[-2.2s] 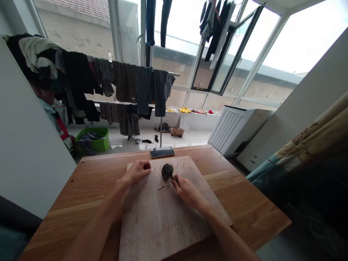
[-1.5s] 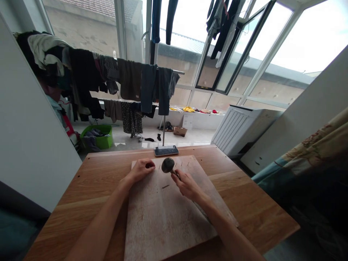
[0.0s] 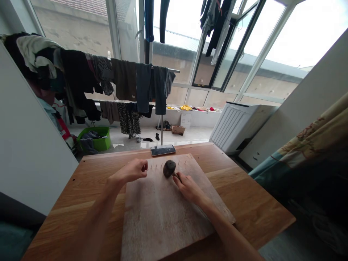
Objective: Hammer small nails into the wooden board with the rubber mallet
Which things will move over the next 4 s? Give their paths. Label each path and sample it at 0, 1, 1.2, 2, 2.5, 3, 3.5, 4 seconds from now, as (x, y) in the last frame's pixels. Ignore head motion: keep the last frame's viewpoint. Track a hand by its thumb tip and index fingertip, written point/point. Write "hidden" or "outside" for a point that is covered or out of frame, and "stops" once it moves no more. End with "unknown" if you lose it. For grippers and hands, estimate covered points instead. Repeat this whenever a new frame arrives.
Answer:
black rubber mallet with white handle: (177, 178) (175, 178) (168, 174) (187, 195) (184, 189) stops
square wooden board: (170, 201) (170, 201) (170, 201) (170, 201) (170, 201) (184, 195) (219, 185) (207, 190)
small metal nail: (146, 171) (144, 168) (144, 168) (144, 168) (156, 168) stops
left hand: (145, 174)/(146, 174) (146, 170)/(146, 169) (146, 170)/(146, 170) (148, 170)/(147, 166) (136, 174)/(133, 170) (152, 187)/(148, 180) (193, 189)/(193, 182) (187, 195)/(182, 191)
right hand: (175, 178)/(175, 182) (171, 177)/(174, 184) (160, 172)/(164, 178) (181, 170)/(179, 177) (199, 201)/(196, 198) (223, 201)/(222, 185) (260, 192)/(260, 185) (252, 197)/(248, 188)

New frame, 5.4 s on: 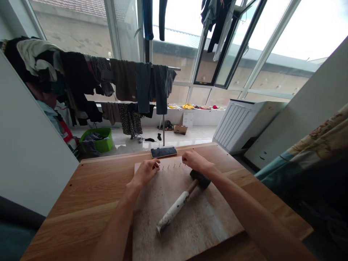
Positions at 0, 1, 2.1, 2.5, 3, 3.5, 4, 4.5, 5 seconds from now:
black rubber mallet with white handle: (186, 195) (186, 195) (186, 195) (186, 195) (186, 195) (186, 195) (186, 195) (186, 195) (191, 189)
square wooden board: (179, 203) (179, 203) (179, 203) (180, 204) (141, 213) (106, 222) (143, 213) (184, 198) (185, 195)
left hand: (159, 169)/(162, 165) (169, 167)/(171, 166) (159, 166)/(159, 161) (145, 225)/(147, 208) (89, 232)/(93, 219) unknown
right hand: (184, 162)/(183, 164) (174, 164)/(174, 168) (209, 176)/(206, 174) (227, 206)/(223, 194) (198, 217)/(192, 202) (162, 238)/(154, 219) (194, 210)/(190, 204) (226, 190)/(223, 187) (194, 188)/(190, 183)

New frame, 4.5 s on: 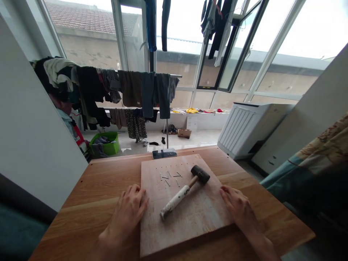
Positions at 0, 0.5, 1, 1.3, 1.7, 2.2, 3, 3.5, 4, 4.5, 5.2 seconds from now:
black rubber mallet with white handle: (185, 189) (187, 188) (204, 195) (205, 192) (205, 191) (209, 189) (208, 188) (210, 188) (211, 177) (210, 181) (210, 180)
small metal nail: hidden hidden hidden hidden hidden hidden (191, 167) (191, 160) (192, 160) stops
left hand: (147, 197)/(147, 195) (179, 183)/(181, 173) (183, 185)/(185, 179) (183, 186)/(182, 180) (198, 181)/(199, 173) (190, 185)/(190, 182) (189, 170)/(192, 170) (192, 160)/(194, 161) (190, 162)/(193, 162) (192, 159)/(193, 161) (192, 161)/(197, 158)
right hand: (221, 190)/(219, 188) (189, 187)/(187, 183) (200, 183)/(198, 182) (203, 178)/(205, 177) (203, 178)/(208, 178) (207, 177)/(205, 174) (207, 178)/(203, 176) (208, 177)/(208, 173) (206, 175)/(204, 169) (204, 174)/(204, 172) (204, 171)/(204, 170)

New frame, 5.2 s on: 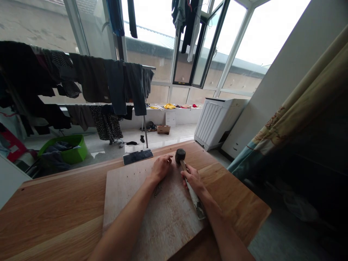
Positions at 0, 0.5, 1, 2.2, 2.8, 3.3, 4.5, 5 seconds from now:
black rubber mallet with white handle: (188, 179) (186, 178) (182, 181) (184, 180) (184, 180) (184, 181) (180, 181) (184, 180)
left hand: (170, 161)/(174, 157) (170, 162)/(172, 156) (169, 163)/(172, 158) (157, 189)/(157, 188) (165, 157)/(166, 155) (165, 163)/(166, 162) (163, 165)/(163, 161) (159, 184)/(164, 182)
right hand: (181, 171)/(181, 170) (181, 165)/(177, 162) (176, 168)/(173, 167) (178, 168)/(178, 165) (178, 168)/(177, 166) (178, 168)/(178, 168) (175, 169)/(172, 164) (178, 167)/(178, 168)

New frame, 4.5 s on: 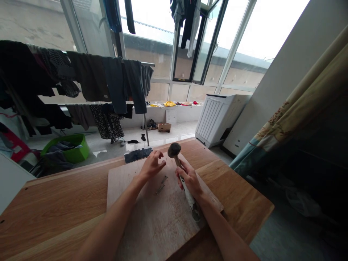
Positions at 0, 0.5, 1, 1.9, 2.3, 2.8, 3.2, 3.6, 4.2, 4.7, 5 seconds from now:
black rubber mallet with white handle: (182, 178) (186, 178) (185, 178) (179, 181) (176, 184) (178, 182) (179, 181) (178, 182) (176, 185) (170, 188) (171, 188)
left hand: (164, 163)/(165, 159) (161, 181)/(166, 180) (160, 161)/(160, 160) (160, 163)/(162, 163) (159, 164)/(161, 163) (160, 172)/(160, 169) (157, 176)/(157, 176) (152, 164)/(152, 163) (153, 165)/(154, 167) (152, 166)/(152, 169) (152, 166)/(151, 168)
right hand: (177, 167)/(174, 162) (180, 165)/(179, 166) (180, 165)/(179, 165) (173, 169)/(170, 167) (169, 172)/(165, 165) (172, 169)/(168, 165) (173, 169)/(170, 167) (173, 169)/(169, 167) (170, 172)/(165, 168) (163, 180)/(159, 168) (164, 179)/(160, 168)

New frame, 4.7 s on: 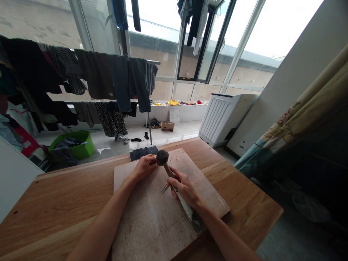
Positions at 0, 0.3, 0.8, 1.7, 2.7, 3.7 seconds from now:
black rubber mallet with white handle: (176, 187) (177, 187) (187, 179) (184, 180) (165, 186) (175, 180)
small metal nail: hidden hidden hidden (151, 163) hidden (144, 170)
left hand: (157, 164)/(157, 167) (157, 164)/(156, 166) (172, 183)/(173, 181) (152, 163)/(151, 163) (150, 166)/(152, 159) (163, 195)/(162, 194)
right hand: (169, 178)/(165, 166) (170, 177)/(165, 167) (182, 167)/(179, 166) (180, 169)/(176, 166) (157, 176)/(153, 166) (170, 166)/(170, 165)

